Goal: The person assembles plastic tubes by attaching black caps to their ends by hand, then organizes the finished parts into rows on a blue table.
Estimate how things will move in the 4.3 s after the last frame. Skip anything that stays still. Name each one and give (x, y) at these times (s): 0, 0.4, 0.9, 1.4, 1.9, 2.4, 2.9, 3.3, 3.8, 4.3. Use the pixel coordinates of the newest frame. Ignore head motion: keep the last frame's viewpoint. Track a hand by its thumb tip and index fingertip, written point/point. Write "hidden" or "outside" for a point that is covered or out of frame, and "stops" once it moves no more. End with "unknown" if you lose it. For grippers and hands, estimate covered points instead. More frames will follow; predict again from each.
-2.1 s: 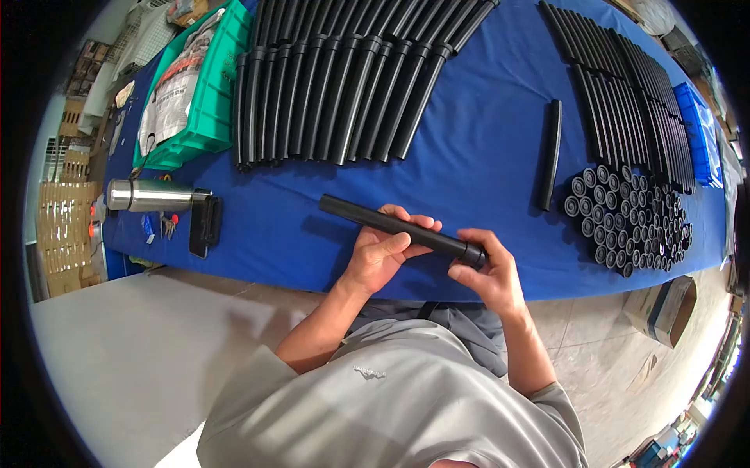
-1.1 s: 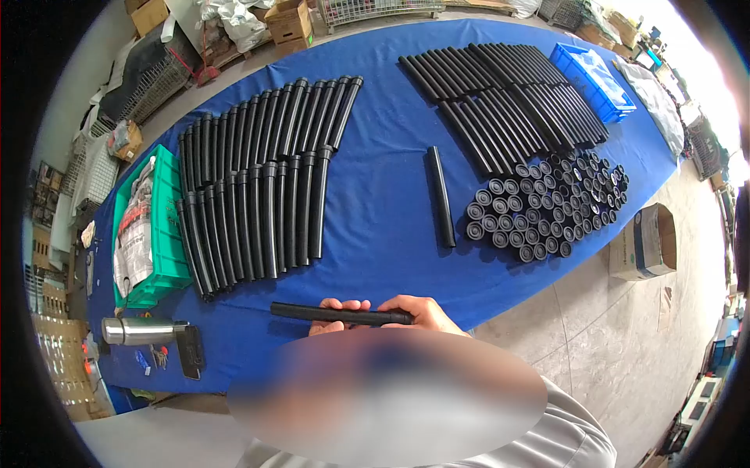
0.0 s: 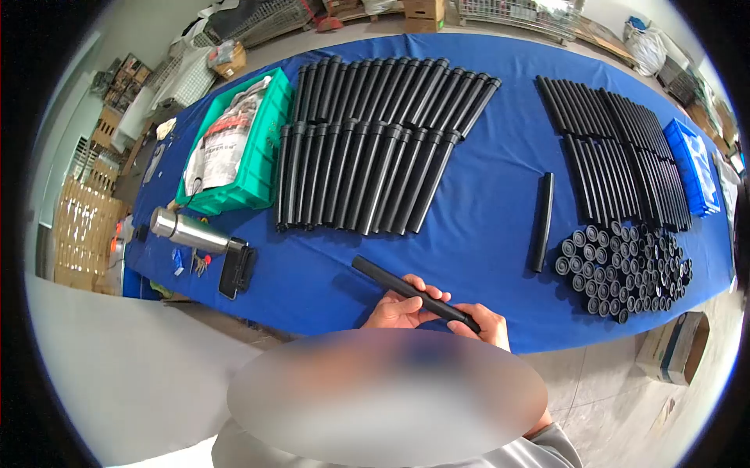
right hand: (450, 326)/(454, 311) (452, 322)/(459, 305) (450, 337)/(455, 315) (451, 331)/(458, 313) (455, 330)/(464, 310) (458, 334)/(461, 314) (456, 331)/(465, 310) stops

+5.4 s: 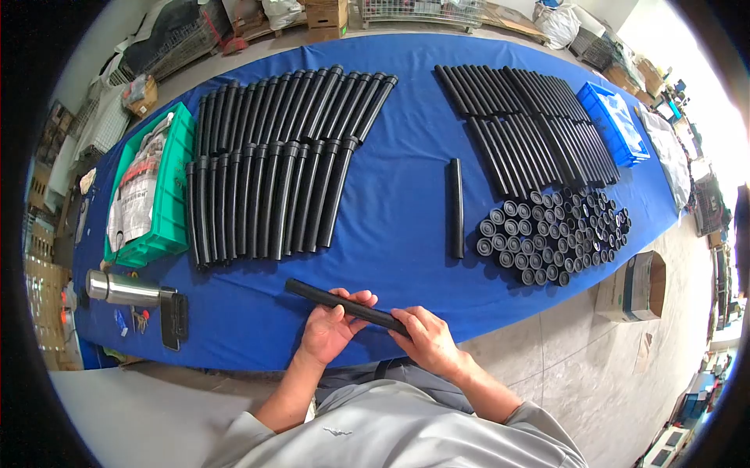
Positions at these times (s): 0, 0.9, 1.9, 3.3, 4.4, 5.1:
black plastic tube with cap: (350, 307) (353, 309) (352, 309) (350, 306) (364, 344) (376, 181)
left hand: (339, 308)/(345, 293) (340, 308)/(345, 294) (340, 308)/(345, 293) (337, 309)/(342, 294) (336, 358)/(335, 336) (376, 200)/(366, 181)
right hand: (390, 331)/(394, 310) (393, 344)/(393, 321) (392, 335)/(395, 316) (393, 326)/(394, 307) (400, 319)/(401, 316) (411, 316)/(417, 280)

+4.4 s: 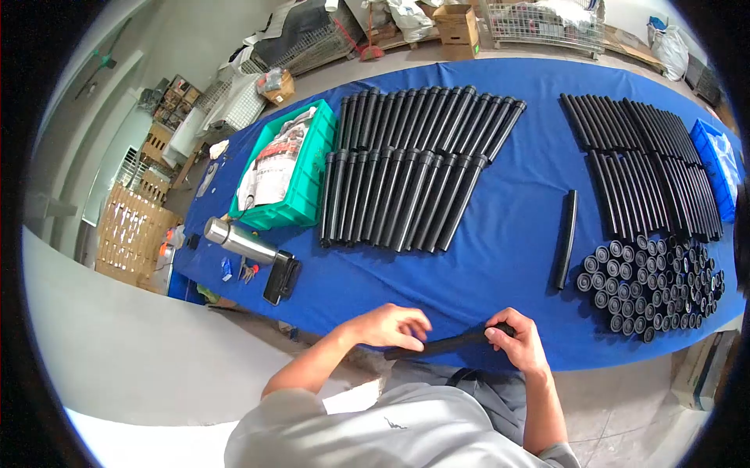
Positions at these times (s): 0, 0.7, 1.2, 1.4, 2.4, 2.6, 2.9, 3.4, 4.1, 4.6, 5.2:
black plastic tube with cap: (449, 344) (496, 198) (521, 135) stops
plain black plastic tube: (568, 240) (568, 240) (568, 240) (568, 240) (566, 245) (548, 253) (499, 295) (497, 301) (436, 325) (436, 315) (460, 331)
round black cap: (584, 282) (584, 282) (584, 282) (584, 282) (584, 282) (584, 282) (576, 279) (563, 275) (546, 250) stops
left hand: (419, 349)/(426, 331) (494, 215)/(488, 197) (528, 134)/(533, 120) (525, 133)/(531, 121) (575, 235)/(576, 201) (558, 245)/(565, 226) (509, 286)/(522, 277) (507, 292)/(516, 283) (433, 336)/(453, 323) (436, 321)/(446, 309) (449, 341)/(459, 325)
right hand: (488, 331)/(491, 328) (499, 330)/(515, 298) (506, 329)/(514, 308) (507, 329)/(514, 308) (506, 327)/(508, 314) (509, 332)/(513, 323) (583, 302)/(584, 276) (568, 281)/(569, 265) (503, 309)/(504, 292) (478, 332)/(479, 307) (487, 340)/(487, 318)

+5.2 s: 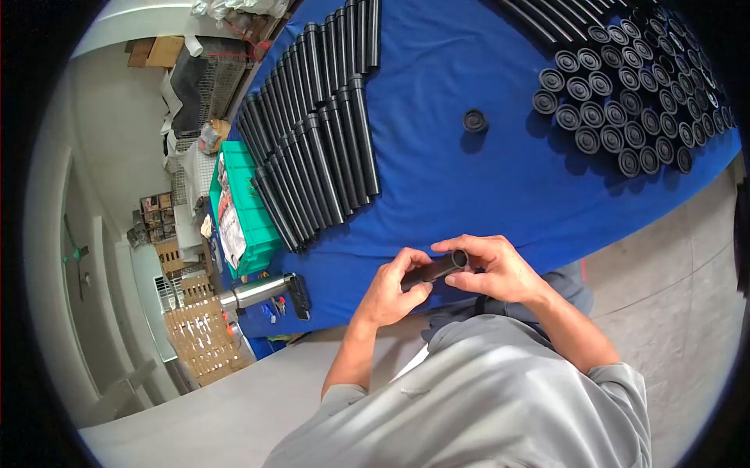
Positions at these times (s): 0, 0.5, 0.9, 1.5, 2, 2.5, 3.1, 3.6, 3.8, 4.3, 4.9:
plain black plastic tube: (431, 270) (389, 266) (417, 271) (429, 275) (439, 273) (437, 274) (401, 268) (412, 264) (423, 265) (429, 277) (430, 280)
left hand: (427, 286)/(428, 263) (379, 272)/(375, 250) (413, 283)/(421, 295) (428, 288)/(424, 266) (426, 285)/(432, 264) (432, 292)/(433, 265) (383, 269)/(396, 249) (420, 270)/(398, 252) (430, 272)/(417, 251) (426, 290)/(428, 271) (432, 295)/(427, 274)
right hand: (448, 277)/(437, 250) (438, 296)/(430, 246) (446, 282)/(444, 260) (448, 286)/(435, 259) (447, 286)/(440, 258) (445, 289)/(439, 261) (442, 294)/(437, 255) (449, 277)/(442, 252) (446, 280)/(436, 251) (447, 289)/(434, 257) (446, 298)/(437, 270)

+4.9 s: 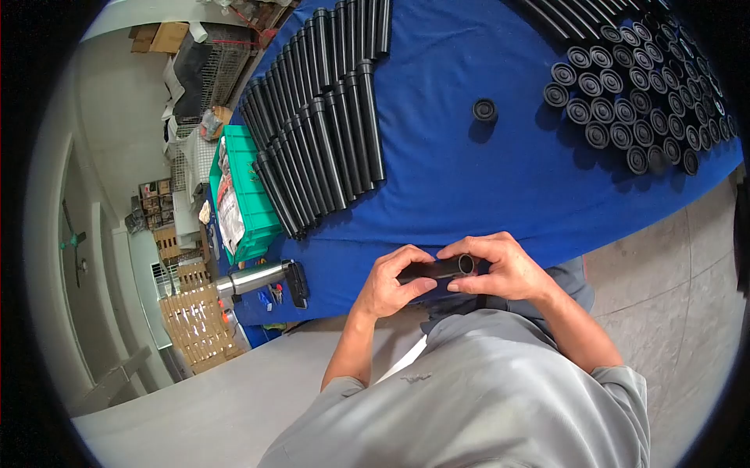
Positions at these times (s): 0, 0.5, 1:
plain black plastic tube: (434, 269) (421, 262) (376, 244)
left hand: (435, 284)/(431, 263) (449, 314)/(455, 310) (413, 245)/(410, 223)
right hand: (451, 287)/(443, 257) (451, 268)/(452, 246) (442, 218)/(450, 181)

